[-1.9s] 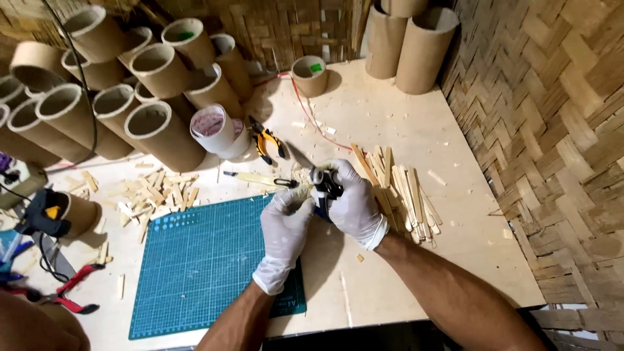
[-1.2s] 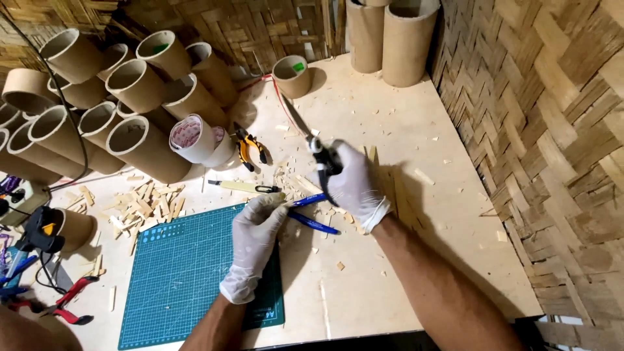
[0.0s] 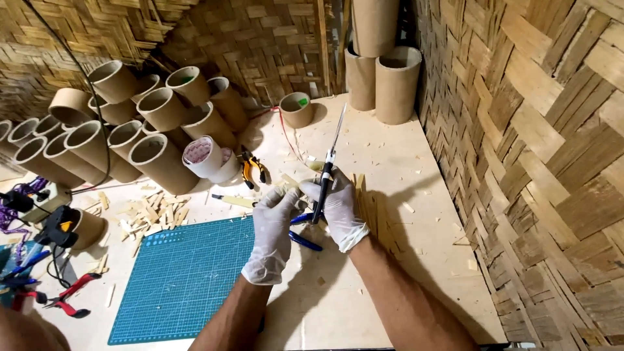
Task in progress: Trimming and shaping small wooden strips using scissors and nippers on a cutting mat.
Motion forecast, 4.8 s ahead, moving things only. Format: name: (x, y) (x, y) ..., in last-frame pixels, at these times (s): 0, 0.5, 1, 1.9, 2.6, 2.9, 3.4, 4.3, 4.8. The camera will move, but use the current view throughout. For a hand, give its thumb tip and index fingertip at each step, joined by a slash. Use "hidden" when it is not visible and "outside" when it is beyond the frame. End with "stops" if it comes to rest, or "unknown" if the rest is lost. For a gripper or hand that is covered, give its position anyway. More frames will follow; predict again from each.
black and white scissors: (329, 164) (328, 167) (309, 170) (285, 224) (297, 228) (281, 229) (293, 226) (310, 225) (306, 226)
small wooden strip: (292, 182) (291, 187) (291, 192) (233, 171) (237, 180) (233, 180) (246, 185) (257, 192) (254, 195)
left hand: (301, 186)/(298, 186) (302, 189)/(304, 193) (289, 189)/(291, 182) (232, 177)/(244, 166) (232, 184)/(242, 177) (234, 185)/(239, 185) (248, 195)/(261, 187) (257, 199)/(272, 192) (256, 206)/(266, 203)
right hand: (298, 182)/(312, 164) (301, 186)/(312, 169) (285, 195)/(293, 184) (274, 250)/(277, 240) (295, 236)/(286, 230) (270, 256)/(268, 241) (288, 247)/(281, 235) (315, 222)/(310, 245) (307, 220)/(295, 231)

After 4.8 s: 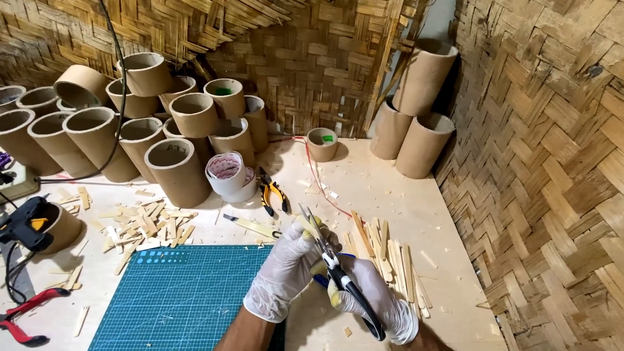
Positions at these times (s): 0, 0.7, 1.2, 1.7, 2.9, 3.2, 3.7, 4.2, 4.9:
black and white scissors: (332, 263) (330, 265) (327, 266) (327, 267) (325, 270) (327, 262) (337, 249) stops
small wooden strip: (307, 224) (304, 226) (301, 227) (303, 228) (298, 233) (311, 224) (316, 220) (316, 213) (316, 213)
left hand: (311, 236)/(316, 234) (309, 239)/(320, 235) (307, 241)/(316, 236) (307, 241)/(321, 235) (311, 244)/(315, 242) (320, 234)/(321, 236) (326, 223)/(328, 229) (322, 224)/(320, 234) (322, 222)/(319, 237)
right hand: (334, 257)/(320, 267) (326, 284)/(313, 269) (318, 299)/(309, 267) (317, 303)/(308, 267) (320, 308)/(314, 275) (317, 299)/(327, 271) (323, 278)/(334, 243) (336, 279)/(321, 259) (327, 280)/(322, 256)

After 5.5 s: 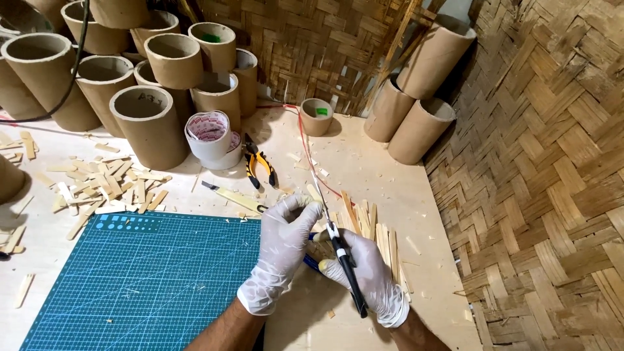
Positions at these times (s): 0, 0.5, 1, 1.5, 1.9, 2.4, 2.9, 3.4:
left hand: (319, 203)/(310, 221) (318, 204)/(316, 219) (317, 204)/(314, 219) (316, 205)/(310, 221) (310, 198)/(305, 214) (317, 199)/(318, 203) (319, 197)/(314, 195) (312, 197)/(312, 195)
right hand: (321, 263)/(316, 241) (320, 263)/(319, 248) (318, 262)/(318, 250) (317, 261)/(316, 245) (316, 267)/(305, 232) (330, 255)/(323, 236) (323, 258)/(330, 256) (323, 256)/(322, 252)

